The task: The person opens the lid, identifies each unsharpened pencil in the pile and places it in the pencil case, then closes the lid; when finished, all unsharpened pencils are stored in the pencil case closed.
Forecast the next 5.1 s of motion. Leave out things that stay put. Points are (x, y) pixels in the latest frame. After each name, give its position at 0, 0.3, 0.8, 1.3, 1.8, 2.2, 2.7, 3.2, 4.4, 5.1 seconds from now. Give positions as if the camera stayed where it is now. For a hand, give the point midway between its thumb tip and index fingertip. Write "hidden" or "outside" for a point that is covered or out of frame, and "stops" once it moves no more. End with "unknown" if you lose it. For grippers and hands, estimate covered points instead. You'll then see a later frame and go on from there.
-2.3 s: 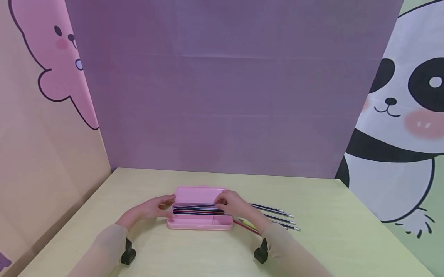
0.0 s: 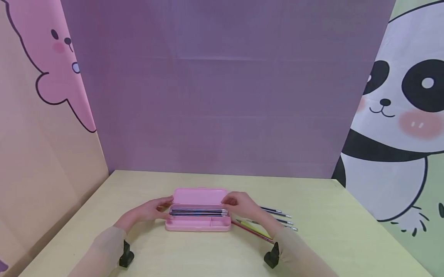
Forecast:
red unsharpened pencil: (260, 235) (260, 235) (260, 235) (260, 235) (260, 235) (260, 236) (261, 235) (263, 236) (255, 218) (238, 211)
right hand: (230, 203) (237, 206) (249, 213) (262, 222) (268, 232) (271, 234) (273, 234) (276, 236) (270, 218) (256, 212)

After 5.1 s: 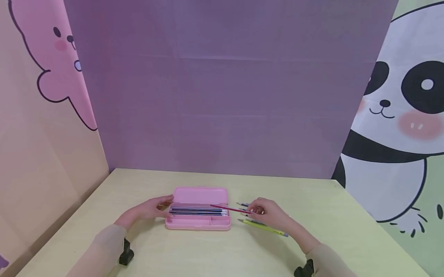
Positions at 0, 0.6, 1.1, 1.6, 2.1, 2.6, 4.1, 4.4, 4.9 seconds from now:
red unsharpened pencil: (238, 210) (221, 203) (212, 204) (205, 204) (199, 207) stops
right hand: (256, 211) (240, 204) (232, 203) (226, 202) (220, 203) (220, 203) (235, 187) stops

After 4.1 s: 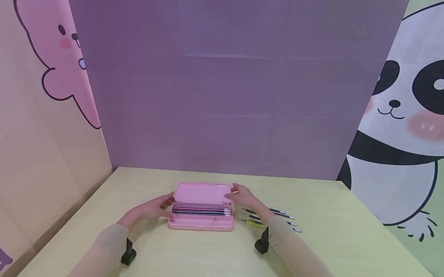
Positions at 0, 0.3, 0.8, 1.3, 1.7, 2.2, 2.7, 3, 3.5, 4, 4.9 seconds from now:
right hand: (238, 186) (240, 185) (239, 187) (239, 193) (237, 204) (233, 208) (232, 206) (234, 203) stops

